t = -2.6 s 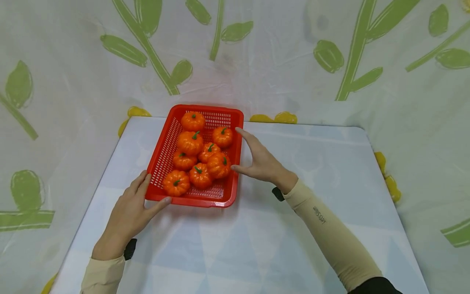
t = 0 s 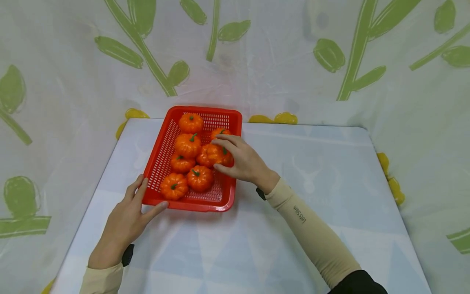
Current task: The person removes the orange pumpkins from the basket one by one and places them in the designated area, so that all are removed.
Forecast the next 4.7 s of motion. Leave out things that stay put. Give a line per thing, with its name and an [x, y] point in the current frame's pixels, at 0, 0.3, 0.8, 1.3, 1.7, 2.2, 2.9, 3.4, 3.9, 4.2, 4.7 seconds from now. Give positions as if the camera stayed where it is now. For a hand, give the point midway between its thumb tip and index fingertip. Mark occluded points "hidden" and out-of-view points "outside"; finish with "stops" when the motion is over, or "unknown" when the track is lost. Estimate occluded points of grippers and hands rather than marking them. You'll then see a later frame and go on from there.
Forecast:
small orange pumpkin: [218, 154] [227, 147] [254, 136] [260, 138] [260, 138] [260, 140] [258, 140] stops
right hand: [211, 155] [219, 147] [247, 134] [255, 136] [257, 135] [257, 135] [256, 132] [258, 118] [239, 113] [220, 108] [197, 117]

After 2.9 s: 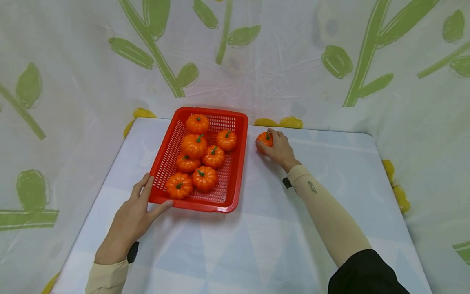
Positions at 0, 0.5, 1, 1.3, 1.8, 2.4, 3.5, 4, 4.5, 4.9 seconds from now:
small orange pumpkin: [194, 146] [194, 146] [194, 146] [194, 146] [194, 146] [194, 146] [192, 145] [194, 142] [199, 138] [209, 134]
right hand: [262, 135] [264, 121] [246, 115] [228, 109] [205, 118] [192, 134] [190, 142] [192, 140] [198, 138] [207, 134]

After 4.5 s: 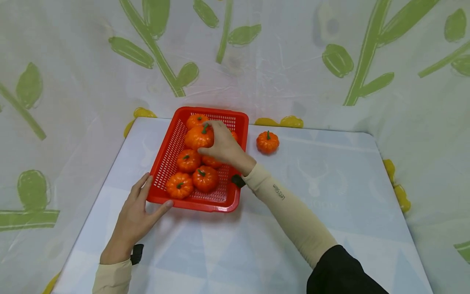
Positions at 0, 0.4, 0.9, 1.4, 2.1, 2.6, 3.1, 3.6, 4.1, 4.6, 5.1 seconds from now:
small orange pumpkin: [200, 137] [210, 133] [229, 132] [261, 130] [293, 140] [294, 145] stops
right hand: [199, 137] [207, 134] [226, 133] [260, 131] [293, 140] [295, 144] [293, 147] [293, 147] [293, 145] [292, 132] [275, 128]

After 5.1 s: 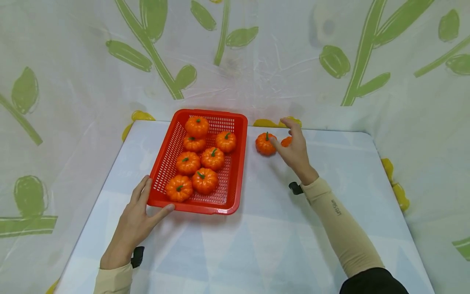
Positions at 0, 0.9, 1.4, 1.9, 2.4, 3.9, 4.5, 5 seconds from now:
small orange pumpkin: [197, 127] [197, 127] [197, 127] [197, 127] [197, 127] [195, 127] [202, 117] [237, 119]
right hand: [274, 129] [233, 113] [212, 110] [198, 109] [194, 118] [191, 126] [197, 116] [232, 120]

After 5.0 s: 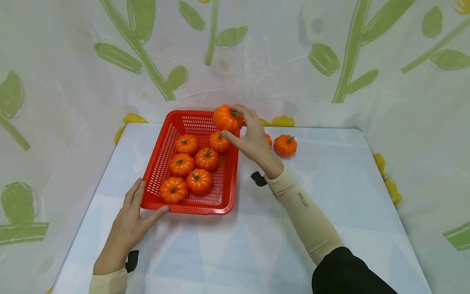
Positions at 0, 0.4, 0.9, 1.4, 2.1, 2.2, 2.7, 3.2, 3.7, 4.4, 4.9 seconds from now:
small orange pumpkin: [228, 118] [263, 121] [298, 132] [313, 144] [309, 150] stops
right hand: [224, 119] [262, 121] [297, 132] [313, 142] [309, 149] [310, 149] [308, 145] [293, 129] [244, 127] [206, 133] [209, 143]

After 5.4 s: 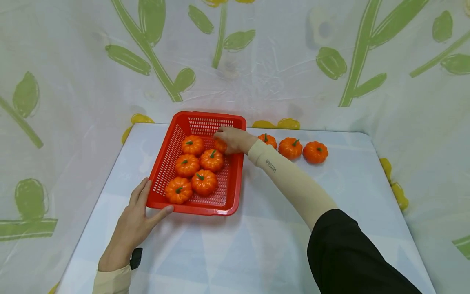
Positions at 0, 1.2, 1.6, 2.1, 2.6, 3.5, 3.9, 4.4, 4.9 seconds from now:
small orange pumpkin: [221, 145] [219, 140] [220, 133] [222, 128] [240, 125] [307, 130] [326, 136] [345, 145] [343, 153]
right hand: [216, 146] [213, 140] [214, 133] [216, 128] [235, 125] [303, 129] [323, 135] [342, 142] [342, 150]

